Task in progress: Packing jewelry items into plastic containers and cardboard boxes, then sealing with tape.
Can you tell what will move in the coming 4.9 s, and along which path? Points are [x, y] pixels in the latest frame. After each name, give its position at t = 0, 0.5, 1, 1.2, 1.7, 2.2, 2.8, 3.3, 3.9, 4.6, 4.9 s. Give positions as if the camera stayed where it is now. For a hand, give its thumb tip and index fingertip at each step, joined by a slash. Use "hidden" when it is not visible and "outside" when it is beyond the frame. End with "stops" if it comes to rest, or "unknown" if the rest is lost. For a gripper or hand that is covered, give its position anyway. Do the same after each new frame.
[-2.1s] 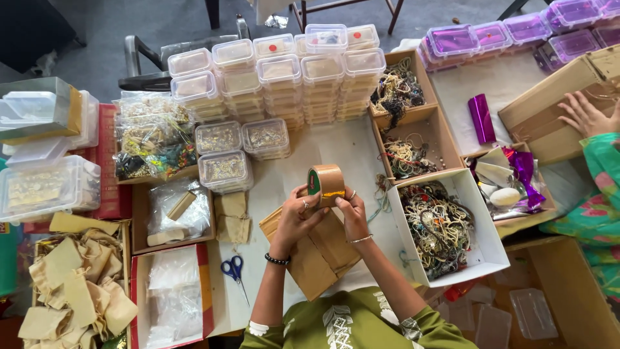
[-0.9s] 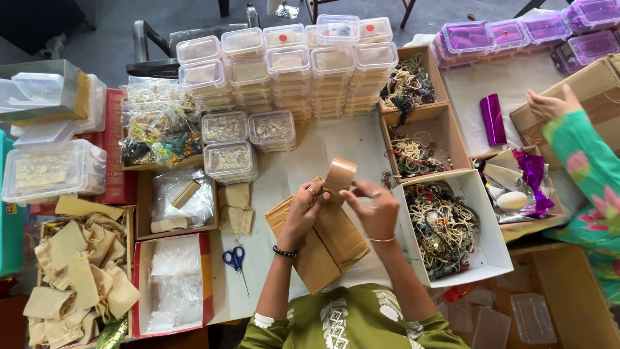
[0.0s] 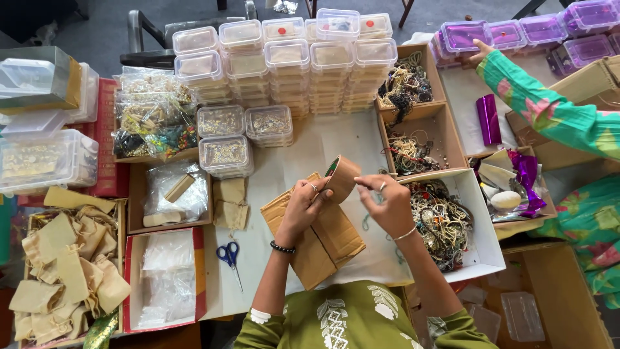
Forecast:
brown packing tape roll: [341, 178] [343, 178] [340, 179] [341, 178] [347, 181] [331, 165] [270, 218] [275, 204] [290, 200] hidden hidden
left hand: [332, 192]/[332, 177] [333, 193]/[333, 178] [332, 191]/[334, 178] [331, 191]/[335, 178] [333, 195]/[338, 180] [314, 188]/[316, 176] [237, 215]/[259, 185] [272, 227]/[273, 189] [285, 221]/[313, 188] [335, 206]/[341, 193] [337, 209]/[336, 196]
right hand: [360, 186]/[360, 178] [358, 192]/[358, 185] [361, 182]/[359, 178] [356, 191]/[355, 174] [368, 158]/[372, 156] [360, 152]/[360, 151] [314, 205]/[315, 201] [385, 171]/[390, 179] [374, 195]/[369, 194] [353, 191]/[344, 177] [339, 192]/[335, 187]

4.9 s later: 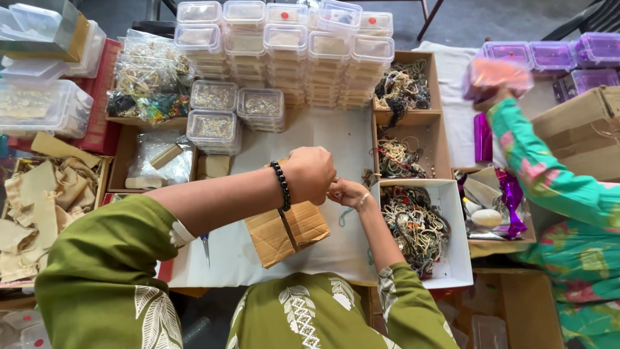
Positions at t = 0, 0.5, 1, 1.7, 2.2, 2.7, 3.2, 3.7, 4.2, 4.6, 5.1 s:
brown packing tape roll: hidden hidden hidden hidden hidden [214, 247] [224, 251] [246, 233] [251, 232] [299, 220] hidden
small brown cardboard box: [286, 223] [286, 223] [285, 212] [294, 208] [286, 210] [277, 210] [273, 207] [263, 208] [269, 207] [286, 178] [289, 170]
left hand: [311, 195]/[313, 183] [310, 195]/[328, 175] [302, 197]/[321, 178] [315, 201]/[326, 181] [281, 217]/[285, 202] [207, 260]/[213, 224] [220, 259]/[224, 236] [239, 241]/[239, 231] [254, 239]/[251, 231] [304, 227]/[294, 215] [293, 245]/[295, 230]
right hand: [324, 186]/[322, 181] [316, 187]/[324, 172] [332, 205]/[321, 195] [292, 250]/[289, 234] [277, 259]/[278, 229] [276, 262]/[276, 231] [272, 262]/[273, 230] [268, 234]/[286, 189] [259, 258]/[271, 223] [318, 216]/[291, 196] [271, 246]/[247, 238]

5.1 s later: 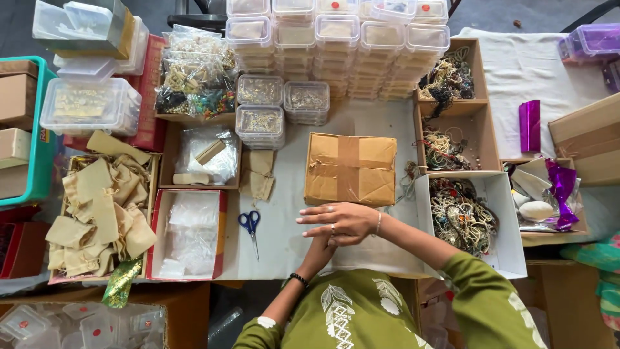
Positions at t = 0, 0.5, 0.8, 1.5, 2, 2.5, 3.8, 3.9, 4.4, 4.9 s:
brown packing tape roll: hidden hidden hidden [344, 225] [344, 225] [343, 239] [346, 218] [345, 218] [359, 223] [359, 223]
blue-handled scissors: [251, 228] [251, 228] [251, 228] [320, 252] [384, 249] [395, 232] [375, 215] stops
left hand: [339, 240]/[339, 225] [334, 233]/[337, 225] [282, 231]/[267, 229] [305, 271]/[308, 265] [335, 230]/[326, 221] [342, 239]/[335, 223] [340, 214]/[337, 206] [340, 214]/[339, 208] [340, 213]/[340, 209] [336, 207]/[332, 207]
right hand: [331, 243]/[307, 235] [328, 242]/[309, 234] [334, 236]/[316, 227] [344, 264]/[326, 256] [389, 259]/[383, 241] [400, 255]/[394, 231] [382, 236]/[373, 215] [383, 234]/[373, 215] [381, 235]/[373, 220] [389, 233]/[382, 216]

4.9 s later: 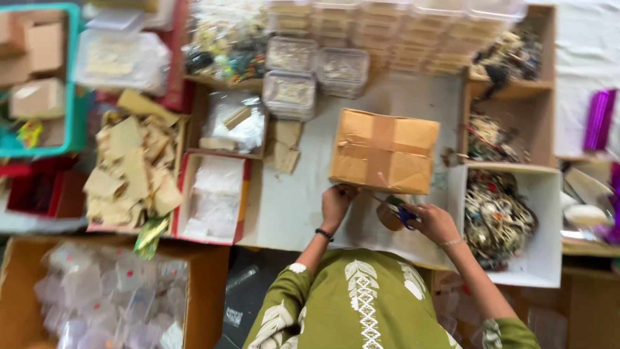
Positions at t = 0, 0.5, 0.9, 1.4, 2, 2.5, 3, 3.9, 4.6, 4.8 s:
brown packing tape roll: [391, 215] [391, 215] [391, 215] [387, 221] [379, 224] [383, 235] [321, 221] [385, 244] [370, 231] [373, 233]
blue-handled scissors: [397, 209] [382, 221] [395, 226] [413, 213] [422, 220] stops
left hand: [356, 190]/[352, 189] [395, 200]/[408, 201] [370, 199]/[377, 199] [367, 236]/[367, 228] [348, 235]/[363, 234] [349, 249]/[362, 248] [312, 242]/[314, 237] [344, 259]/[352, 258] [350, 239]/[342, 234] [353, 241]/[344, 237]
right hand: [410, 222]/[404, 205] [395, 230]/[388, 214] [402, 239]/[398, 221] [415, 216]/[412, 211] [384, 222]/[383, 215] [387, 232]/[389, 230] [463, 213]/[464, 213] [374, 220]/[376, 220] [411, 196]/[404, 191] [405, 206]/[403, 197]

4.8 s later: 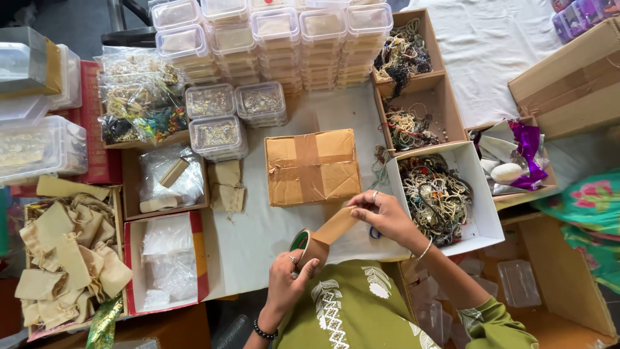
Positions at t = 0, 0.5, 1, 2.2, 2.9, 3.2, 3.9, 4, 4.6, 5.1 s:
brown packing tape roll: [309, 250] [314, 263] [278, 138] hidden [287, 145] [260, 162] [257, 179] [261, 176] [276, 170] [286, 170]
left hand: [316, 261]/[307, 260] [315, 285]/[305, 270] [330, 93]/[280, 141] [430, 119]/[433, 101] [287, 130]/[282, 139] [235, 144]/[245, 149] [227, 160]/[239, 163] [229, 157]/[241, 160] [237, 156]/[255, 159] [250, 157]/[277, 145]
right hand: [353, 213]/[349, 205] [459, 147]/[462, 143] [391, 157]/[389, 149] [349, 179]/[349, 168] [397, 178]/[395, 174] [362, 185]/[360, 182] [249, 218]/[281, 155] [257, 207]/[289, 152] [279, 184]/[306, 146] [313, 166]/[316, 141]

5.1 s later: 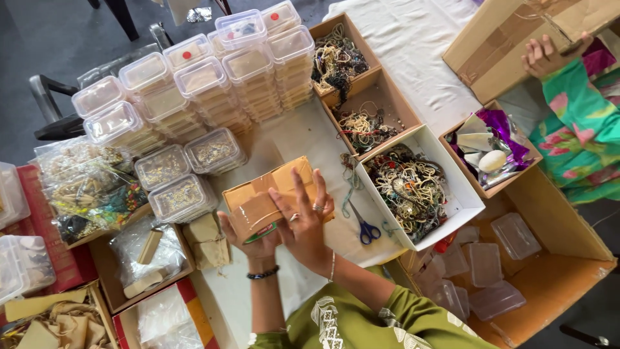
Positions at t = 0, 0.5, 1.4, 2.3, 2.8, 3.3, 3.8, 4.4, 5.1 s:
brown packing tape roll: [257, 218] [264, 215] [263, 215] [258, 234] [247, 260] [248, 261] [282, 260] [282, 254] [288, 271]
small brown cardboard box: [281, 199] [283, 203] [278, 201] [270, 193] [269, 195] [269, 190] [261, 191] stops
left hand: [217, 218]/[241, 196] [256, 183]/[255, 214] [256, 182]/[246, 211] [257, 205]/[241, 230] [242, 242]/[237, 262] [246, 245]/[244, 259] [291, 264]/[293, 257] [281, 254]/[279, 248] [266, 236]/[239, 220]
right hand: [277, 212]/[272, 189] [278, 209]/[273, 190] [299, 217]/[331, 173] [297, 187]/[300, 151] [299, 184]/[299, 154] [301, 177]/[319, 150] [277, 155]/[284, 131] [288, 273]/[289, 242] [291, 270]/[286, 266]

